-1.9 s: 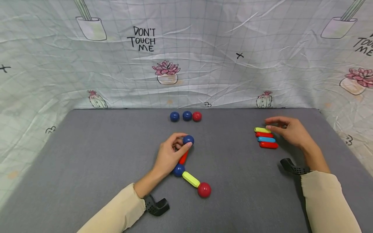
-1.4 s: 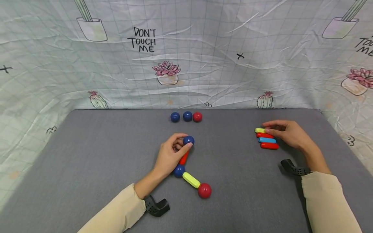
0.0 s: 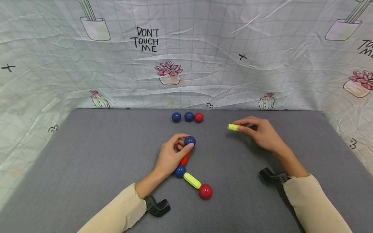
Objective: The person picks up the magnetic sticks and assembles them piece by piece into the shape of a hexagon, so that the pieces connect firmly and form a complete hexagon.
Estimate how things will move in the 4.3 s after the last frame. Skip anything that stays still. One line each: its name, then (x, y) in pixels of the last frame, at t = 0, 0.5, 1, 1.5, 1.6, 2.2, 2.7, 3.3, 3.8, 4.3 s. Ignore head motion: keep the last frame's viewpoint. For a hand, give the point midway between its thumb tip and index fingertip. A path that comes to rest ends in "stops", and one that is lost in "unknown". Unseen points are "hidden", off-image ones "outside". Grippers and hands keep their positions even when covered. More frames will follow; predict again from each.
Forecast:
yellow magnetic stick: (234, 127) (222, 133) (210, 138) (204, 141) (204, 142) (203, 142) (197, 137) (194, 135) (187, 138) (188, 137)
right hand: (236, 126) (224, 132) (212, 138) (206, 141) (205, 140) (205, 140) (201, 134) (196, 129) (193, 132) (196, 128)

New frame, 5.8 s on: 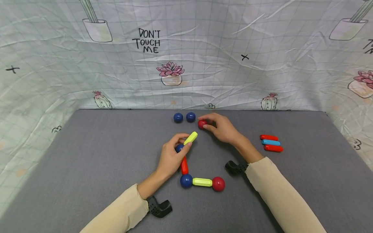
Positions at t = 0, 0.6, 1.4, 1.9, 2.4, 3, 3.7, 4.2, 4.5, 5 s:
chain of magnetic balls and sticks: (185, 167) (185, 167) (185, 167) (185, 167) (185, 167) (185, 167) (184, 167) (186, 172) (186, 175) (187, 177)
yellow magnetic stick: (191, 138) (191, 139) (191, 138) (191, 138) (191, 138) (190, 138) (190, 139) (189, 143) (187, 146) (187, 147)
red magnetic ball: (202, 124) (204, 124) (209, 118) (204, 121) (201, 126) (200, 129) (198, 130) (195, 133) (191, 134) (191, 136)
right hand: (200, 122) (203, 123) (206, 118) (201, 122) (198, 127) (196, 130) (195, 129) (192, 132) (191, 132) (213, 126)

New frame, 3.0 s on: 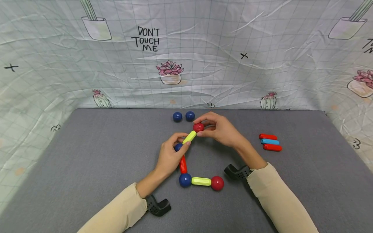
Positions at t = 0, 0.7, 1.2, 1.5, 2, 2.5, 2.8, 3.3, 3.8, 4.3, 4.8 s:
chain of magnetic balls and sticks: (184, 166) (183, 166) (185, 171) (185, 173) stops
yellow magnetic stick: (189, 137) (189, 138) (188, 141) (186, 145) stops
red magnetic ball: (199, 127) (198, 129) (194, 132) (190, 133) stops
red magnetic stick: (268, 137) (268, 137) (268, 137) (268, 137) (268, 137) (268, 137) (268, 137) (268, 137) (267, 136) (262, 129) (247, 130)
right hand: (195, 129) (194, 128) (191, 130) (190, 131) (212, 125) (252, 124) (264, 125) (271, 133) (269, 134) (263, 129) (250, 129)

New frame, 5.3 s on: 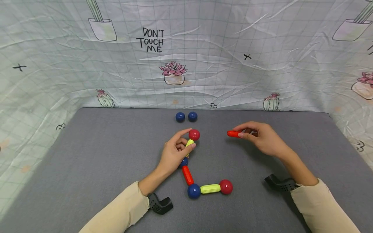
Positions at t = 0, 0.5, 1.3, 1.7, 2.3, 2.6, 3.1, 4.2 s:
yellow magnetic stick: (189, 145) (189, 144) (189, 144) (189, 144) (184, 148) (183, 149) (182, 150) (179, 157)
red magnetic ball: (194, 135) (194, 135) (194, 134) (194, 134) (187, 136) (186, 136) (183, 137) (178, 141)
red magnetic stick: (234, 134) (221, 135) (208, 137) (205, 137) (198, 136) (197, 135) (194, 135) (191, 137)
right hand: (237, 133) (223, 135) (210, 136) (207, 136) (200, 134) (199, 133) (196, 133) (209, 125)

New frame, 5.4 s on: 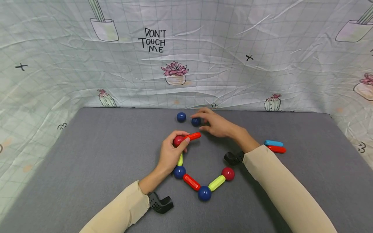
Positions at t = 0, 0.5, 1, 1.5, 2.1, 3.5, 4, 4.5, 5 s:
dark blue magnetic ball: (196, 121) (209, 126) (212, 128) (209, 132) (207, 134) stops
left hand: (188, 137) (188, 138) (188, 138) (189, 138) (189, 138) (193, 141) stops
right hand: (194, 123) (204, 125) (208, 130) (204, 134) (201, 136) (212, 136) (239, 138) (267, 142) (278, 141)

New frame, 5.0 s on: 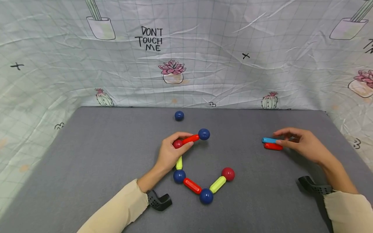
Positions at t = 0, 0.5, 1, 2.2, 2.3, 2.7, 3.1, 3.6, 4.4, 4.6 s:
chain of magnetic balls and sticks: (193, 186) (193, 186) (193, 186) (193, 186) (193, 186) (193, 186) (193, 186) (193, 186) (195, 192) (196, 194)
yellow magnetic stick: (179, 162) (179, 162) (179, 162) (179, 162) (180, 162) (179, 162) (179, 162) (178, 161) (173, 172) (172, 175)
red magnetic ball: (178, 144) (178, 144) (178, 144) (177, 144) (178, 144) (178, 144) (178, 144) (177, 144) (168, 158) (166, 162)
red magnetic stick: (191, 139) (191, 139) (191, 139) (190, 139) (191, 139) (190, 139) (191, 139) (190, 139) (178, 148) (175, 152)
dark blue magnetic ball: (204, 134) (204, 134) (204, 134) (203, 134) (203, 134) (203, 134) (203, 134) (202, 135) (188, 137) (185, 139)
light blue magnetic stick: (270, 140) (269, 141) (268, 140) (234, 138) (229, 139) (221, 140) (217, 139) (214, 137) (199, 136) (196, 137)
right hand: (275, 139) (273, 139) (271, 139) (236, 139) (231, 139) (222, 140) (219, 139) (215, 137) (201, 133) (198, 133)

